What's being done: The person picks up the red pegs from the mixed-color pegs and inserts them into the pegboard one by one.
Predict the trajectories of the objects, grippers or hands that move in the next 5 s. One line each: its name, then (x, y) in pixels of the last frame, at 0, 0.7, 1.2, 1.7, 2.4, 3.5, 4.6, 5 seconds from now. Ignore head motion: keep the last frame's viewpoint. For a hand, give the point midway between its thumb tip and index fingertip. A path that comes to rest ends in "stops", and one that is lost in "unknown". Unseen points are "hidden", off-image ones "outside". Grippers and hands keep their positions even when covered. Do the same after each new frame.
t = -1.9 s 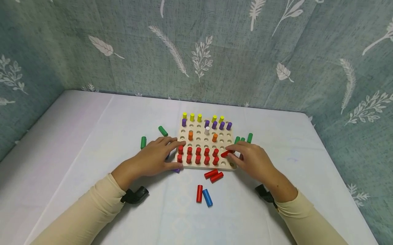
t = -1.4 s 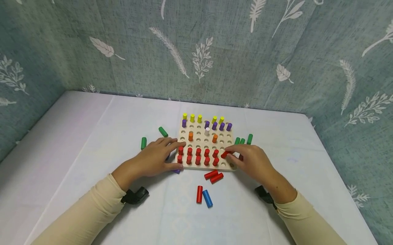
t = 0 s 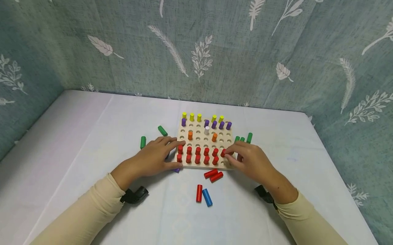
red wooden peg: (216, 177) (216, 177) (216, 177) (216, 178) (216, 178) (219, 169) (228, 152) (232, 151)
right hand: (219, 157) (216, 166) (215, 174) (213, 177) (213, 178) (215, 172) (226, 151) (227, 149)

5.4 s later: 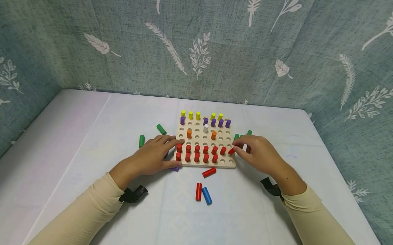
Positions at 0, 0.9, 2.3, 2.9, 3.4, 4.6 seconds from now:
right hand: (227, 149) (226, 151) (225, 148) (214, 158) (208, 166) (205, 176)

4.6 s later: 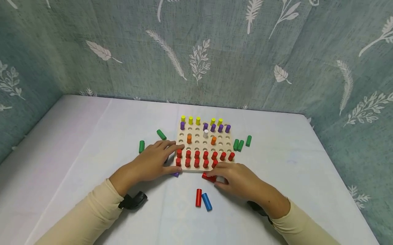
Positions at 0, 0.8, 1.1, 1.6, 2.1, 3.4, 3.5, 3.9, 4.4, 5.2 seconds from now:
red wooden peg: (209, 178) (209, 178) (209, 179) (209, 179) (210, 180) (217, 170) (217, 170) (222, 164) (228, 163) (232, 164)
right hand: (206, 181) (204, 183) (205, 183) (205, 182) (206, 182) (213, 172) (215, 171) (219, 164) (224, 162) (227, 162)

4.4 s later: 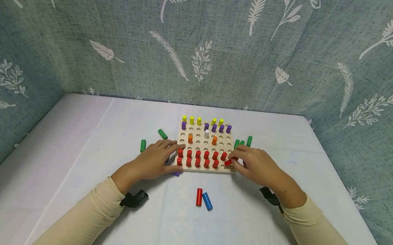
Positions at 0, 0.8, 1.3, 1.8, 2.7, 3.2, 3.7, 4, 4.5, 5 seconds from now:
right hand: (225, 162) (228, 162) (227, 165) (226, 167) (227, 164) (226, 162) (218, 170) (212, 176) (202, 179) (194, 185)

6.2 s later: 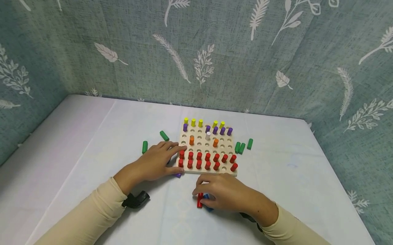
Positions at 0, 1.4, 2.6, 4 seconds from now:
red wooden peg: (200, 200) (198, 196) (212, 173) (230, 157)
right hand: (192, 199) (195, 194) (210, 175) (227, 160)

